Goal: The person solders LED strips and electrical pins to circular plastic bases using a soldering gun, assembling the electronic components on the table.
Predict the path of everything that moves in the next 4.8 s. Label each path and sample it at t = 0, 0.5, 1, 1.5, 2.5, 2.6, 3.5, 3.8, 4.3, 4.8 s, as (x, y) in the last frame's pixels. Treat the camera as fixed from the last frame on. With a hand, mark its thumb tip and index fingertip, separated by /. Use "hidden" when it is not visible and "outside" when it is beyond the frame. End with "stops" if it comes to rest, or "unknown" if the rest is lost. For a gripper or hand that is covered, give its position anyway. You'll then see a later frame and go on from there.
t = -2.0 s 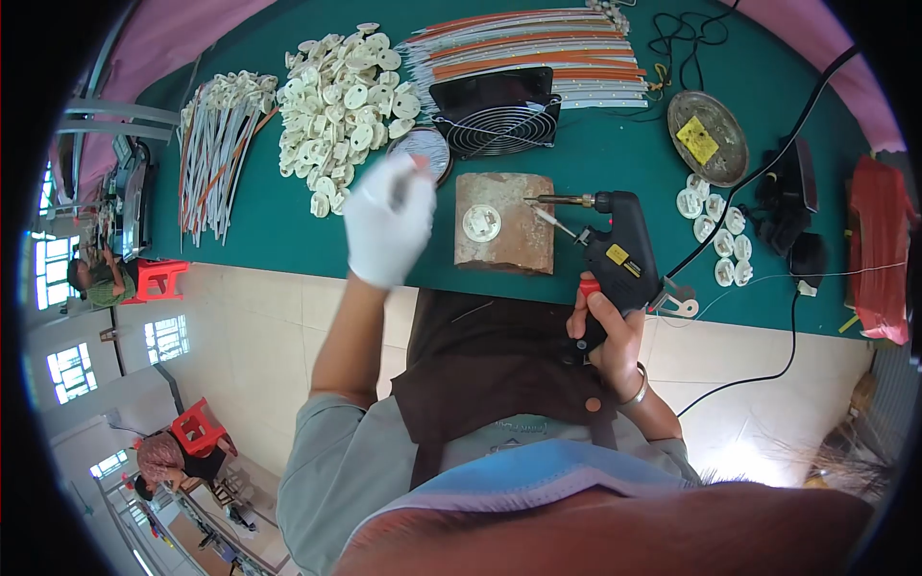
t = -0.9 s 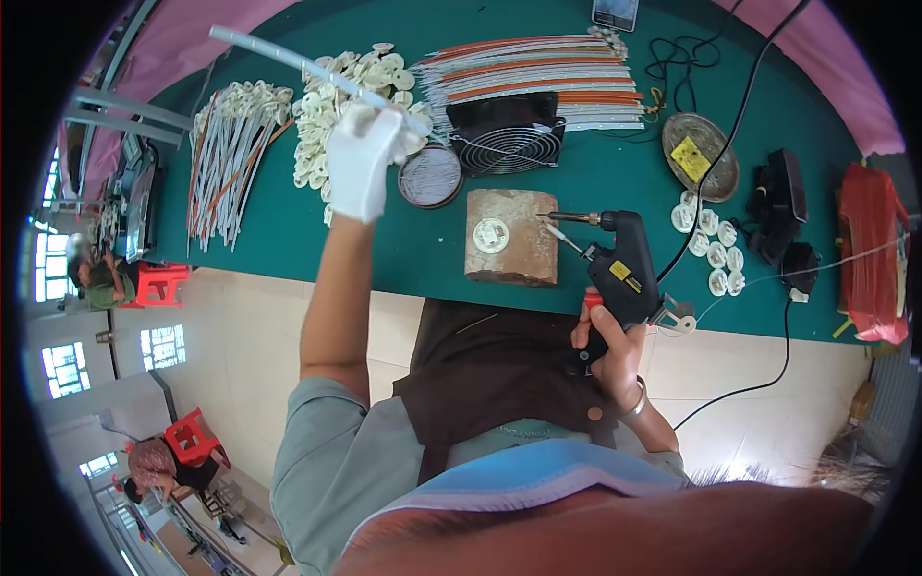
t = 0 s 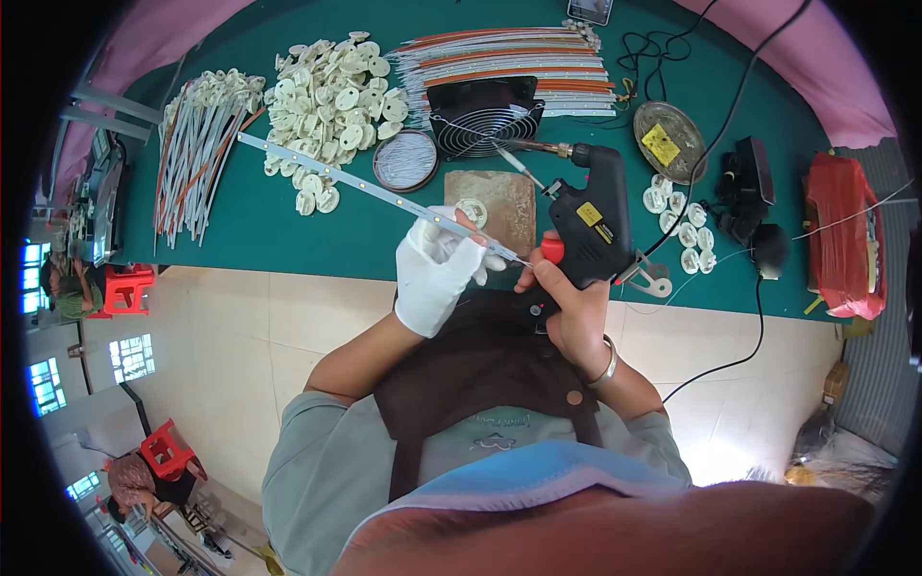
black soldering gun: (595, 216) (617, 243) (573, 288) (558, 292) (567, 292) stops
white LED strip with orange back: (380, 193) (351, 240) (336, 221) stops
left hand: (478, 239)/(468, 220) (442, 223)/(429, 215) (422, 212)/(410, 209) stops
right hand: (538, 265)/(548, 234) (554, 279)/(563, 253) (542, 326)/(547, 306) (530, 327)/(541, 302) (532, 328)/(543, 309) stops

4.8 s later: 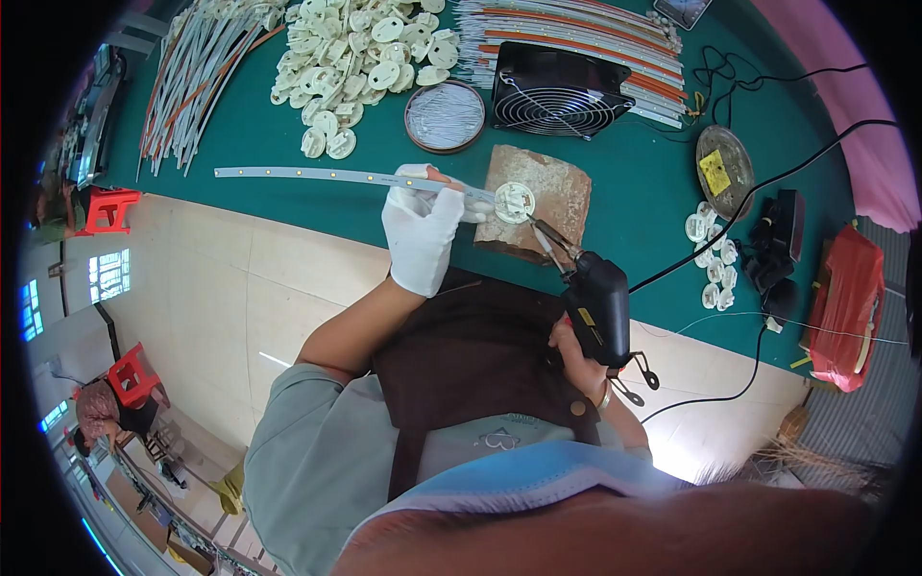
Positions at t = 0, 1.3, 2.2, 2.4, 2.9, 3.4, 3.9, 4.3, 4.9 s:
black soldering gun: (598, 302) (606, 285) (606, 283) (607, 283) (610, 282) (609, 273) stops
white LED strip with orange back: (356, 177) (330, 278) stops
left hand: (456, 187)/(444, 176) (488, 213)/(486, 200) (488, 210)/(491, 201) (488, 212)/(490, 203) (497, 213)/(495, 203) (499, 215)/(494, 204) (489, 211)/(493, 199) stops
right hand: (551, 327)/(559, 318) (568, 316)/(567, 310) (568, 316)/(568, 305) (567, 318)/(568, 304) (568, 316)/(570, 307) (570, 311)/(569, 292) stops

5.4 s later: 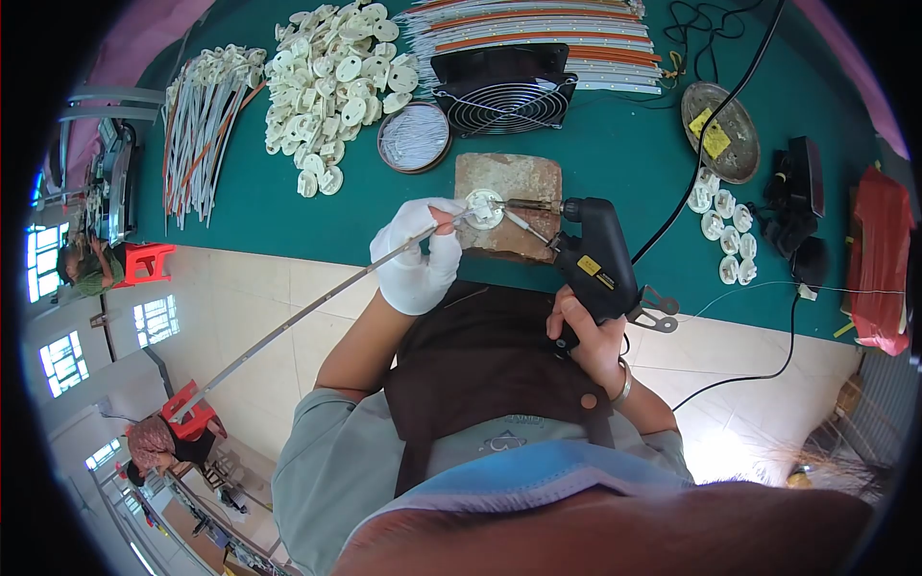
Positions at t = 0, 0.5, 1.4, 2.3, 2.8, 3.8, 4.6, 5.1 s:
white LED strip with orange back: (317, 304) (316, 302) (319, 302) (308, 299) (302, 299) (300, 289) stops

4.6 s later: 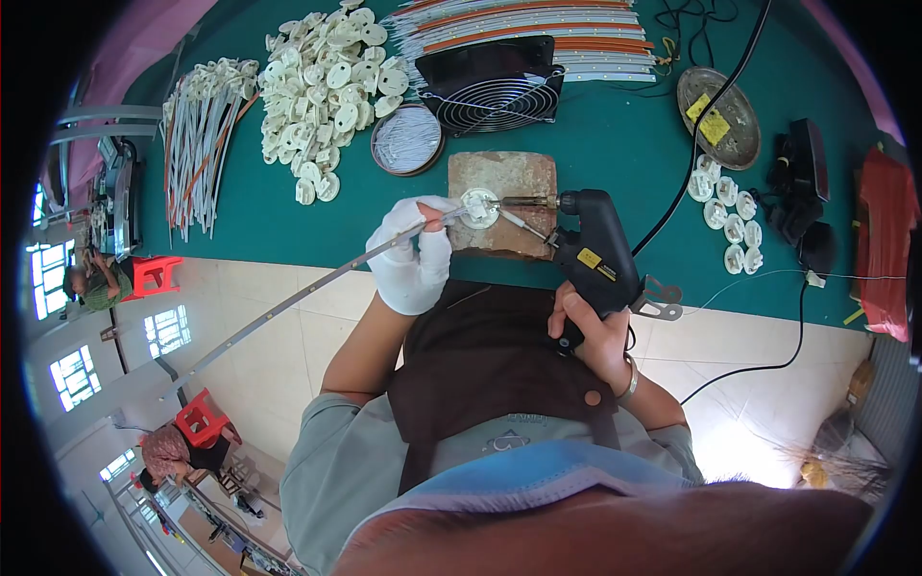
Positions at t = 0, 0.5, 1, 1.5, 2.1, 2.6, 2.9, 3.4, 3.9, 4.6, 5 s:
white LED strip with orange back: (298, 297) (302, 300) (303, 297) (304, 298) (305, 297) (309, 298) (313, 299) (318, 298) stops

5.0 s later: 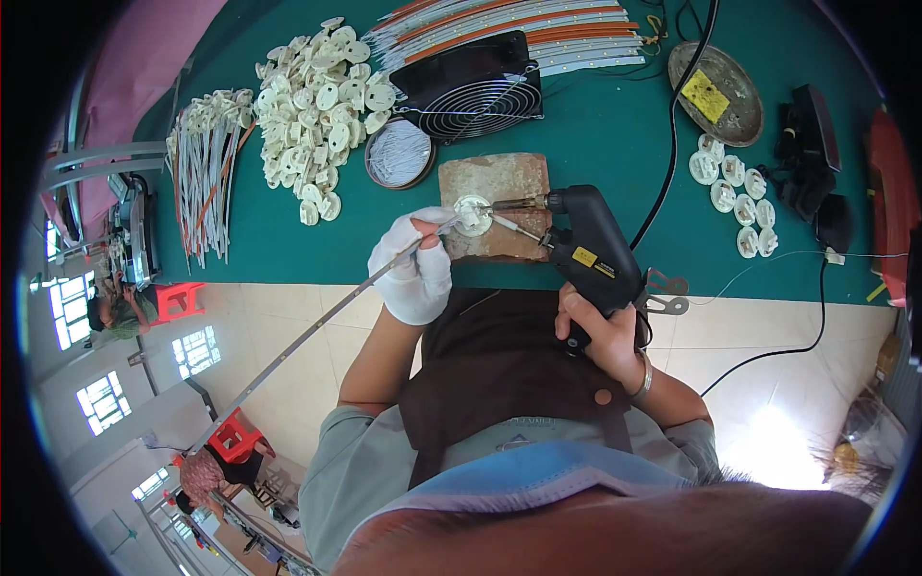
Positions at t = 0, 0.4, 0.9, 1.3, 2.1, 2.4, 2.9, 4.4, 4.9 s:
white LED strip with orange back: (318, 324) (318, 324) (330, 305) (299, 270) (327, 300) (320, 335) (316, 342) stops
left hand: (435, 234)/(431, 229) (435, 234)/(431, 229) (439, 220)/(435, 215) (456, 218)/(433, 209) (463, 219)/(442, 212) stops

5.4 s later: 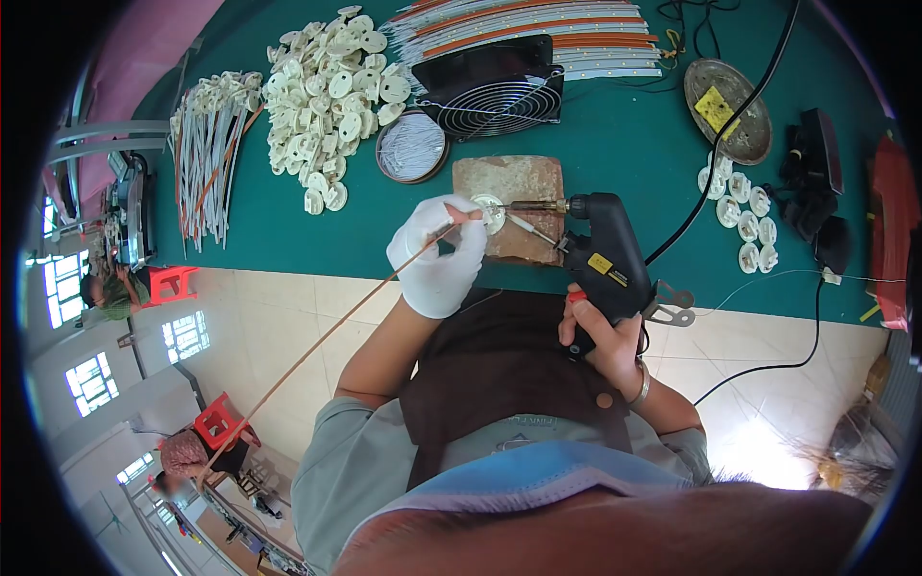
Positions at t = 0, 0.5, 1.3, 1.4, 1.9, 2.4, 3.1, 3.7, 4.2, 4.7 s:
black soldering gun: (609, 255) (605, 254) (618, 253) (619, 254) (626, 255) (618, 251) (634, 260) (648, 262) (780, 370) (785, 358)
white LED strip with orange back: (324, 338) (324, 336) (319, 325) (321, 287) (197, 176) (205, 175) hidden hidden hidden hidden
round white plastic base: (488, 213) (488, 213) (488, 214) (487, 215) (246, 91) (246, 108) (246, 108) hidden hidden hidden
round white plastic base: hidden hidden hidden hidden hidden hidden (299, 141) (406, 150) (636, 185) hidden
left hand: (477, 217)/(459, 213) (478, 217)/(459, 213) (478, 217)/(459, 210) (475, 218)/(454, 210) (246, 102)/(239, 106) (243, 127)/(249, 117) (300, 148)/(294, 137) (388, 164)/(381, 137) (643, 183)/(631, 163) (676, 182)/(685, 155)
right hand: (577, 304)/(573, 292) (575, 304)/(572, 303) (586, 303)/(578, 278) (587, 303)/(579, 277) (591, 304)/(587, 276) (584, 298)/(580, 274) (603, 307)/(597, 280) (615, 307)/(609, 279) (726, 389)/(730, 338) (736, 377)/(738, 334)

